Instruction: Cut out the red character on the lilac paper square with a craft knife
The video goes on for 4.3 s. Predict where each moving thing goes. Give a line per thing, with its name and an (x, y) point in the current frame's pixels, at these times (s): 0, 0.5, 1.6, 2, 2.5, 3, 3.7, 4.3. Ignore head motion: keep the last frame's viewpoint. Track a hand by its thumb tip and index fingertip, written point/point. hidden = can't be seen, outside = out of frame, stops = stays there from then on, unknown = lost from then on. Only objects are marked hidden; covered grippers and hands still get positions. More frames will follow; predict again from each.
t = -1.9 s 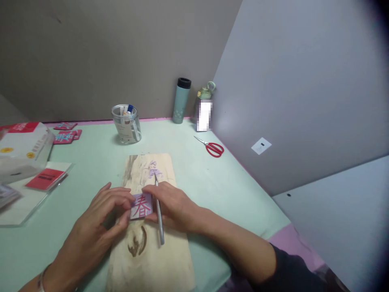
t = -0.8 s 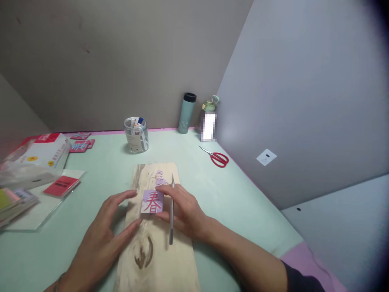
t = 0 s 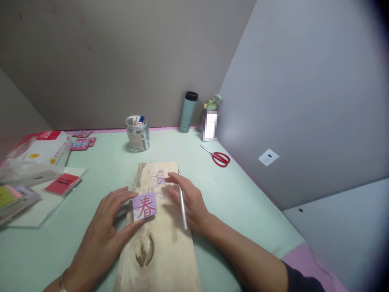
lilac square with red character: (145, 207) (146, 208) (147, 213) (147, 212) (145, 213) (144, 216) stops
silver craft knife: (182, 200) (192, 205) (187, 204) (186, 205) (182, 207) (180, 208) (182, 204) (178, 205)
left hand: (138, 215)/(136, 196) (141, 217)/(138, 198) (146, 225)/(143, 204) (144, 222)/(142, 194) (145, 224)/(145, 197) (142, 228)/(144, 198) (143, 225)/(145, 200) (142, 223)/(144, 198)
right hand: (169, 190)/(166, 176) (173, 194)/(165, 194) (164, 201)/(162, 204) (165, 203)/(166, 205) (160, 208)/(162, 212) (158, 206)/(156, 208) (161, 205)/(162, 209) (159, 214)/(164, 213)

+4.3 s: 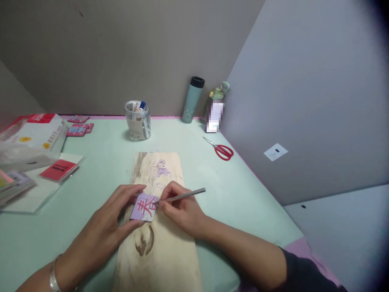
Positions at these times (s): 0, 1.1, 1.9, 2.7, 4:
silver craft knife: (179, 197) (179, 199) (179, 202) (181, 212) (182, 203)
right hand: (160, 205)/(165, 205) (159, 206)/(166, 207) (158, 208)/(165, 210) (160, 209)/(168, 212) (161, 205)/(166, 205)

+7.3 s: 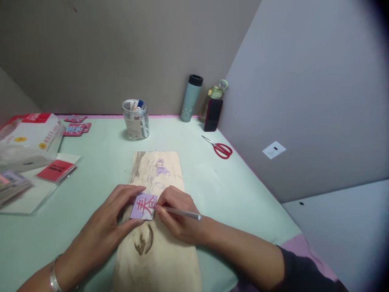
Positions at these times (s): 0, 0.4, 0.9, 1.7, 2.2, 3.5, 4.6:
silver craft knife: (177, 212) (178, 204) (180, 196) (177, 199) (177, 199) (178, 204) (179, 202)
right hand: (158, 208)/(162, 217) (159, 205)/(164, 212) (162, 199)/(167, 206) stops

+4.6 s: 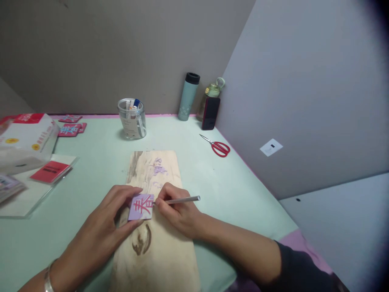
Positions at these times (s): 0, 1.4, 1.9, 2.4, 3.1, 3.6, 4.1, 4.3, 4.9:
left hand: (140, 213)/(141, 192) (141, 213)/(141, 192) (140, 213)/(141, 192) (141, 213)/(141, 192) (141, 213)/(140, 192) (141, 213)/(140, 192) (140, 211)/(140, 192) (138, 209)/(137, 189) (139, 210)/(129, 187)

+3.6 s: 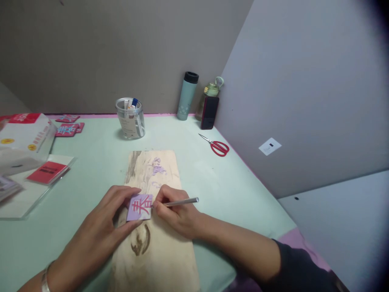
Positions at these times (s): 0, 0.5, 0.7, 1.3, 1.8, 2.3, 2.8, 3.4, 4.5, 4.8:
silver craft knife: (174, 204) (175, 198) (176, 199) (182, 202) (176, 190) (188, 195) (184, 210) (181, 210) (179, 208) (178, 212)
left hand: (140, 213)/(139, 192) (139, 212)/(139, 192) (137, 209)/(136, 189) (137, 210)/(128, 188) (138, 213)/(131, 188) (139, 211)/(136, 191) (138, 210)/(139, 190) (139, 211)/(140, 192) stops
right hand: (155, 203)/(163, 209) (154, 200)/(161, 207) (155, 200)/(161, 207) (157, 202)/(161, 205) (158, 194)/(163, 195) (160, 197)/(168, 194) (160, 203)/(166, 209) (159, 204)/(166, 209) (159, 204)/(164, 209) (158, 205)/(164, 212)

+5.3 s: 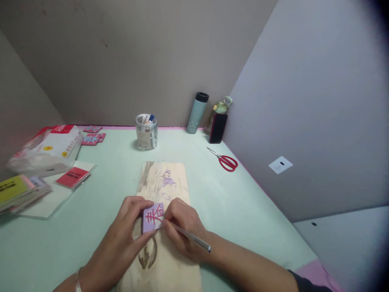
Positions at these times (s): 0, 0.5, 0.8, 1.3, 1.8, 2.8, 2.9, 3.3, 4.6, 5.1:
silver craft knife: (186, 234) (187, 234) (190, 238) (196, 218) (186, 221) (185, 220) (184, 219) stops
pink and blue paper-cut card: (91, 140) (91, 140) (91, 140) (91, 140) (91, 140) (97, 138) (98, 138) (113, 129) (124, 143) (124, 143)
left hand: (150, 223)/(152, 206) (151, 223)/(153, 206) (153, 224)/(154, 207) (151, 223)/(153, 204) (151, 225)/(156, 203) (103, 136)/(101, 132) (101, 141)/(100, 135) (113, 135)/(109, 129) (108, 139)/(106, 135) unknown
right hand: (168, 220)/(171, 228) (167, 222)/(171, 229) (167, 225)/(170, 231) (176, 198)/(168, 198) (167, 207)/(165, 203) (169, 207)/(165, 204) (169, 208)/(165, 204) (170, 208)/(165, 205) stops

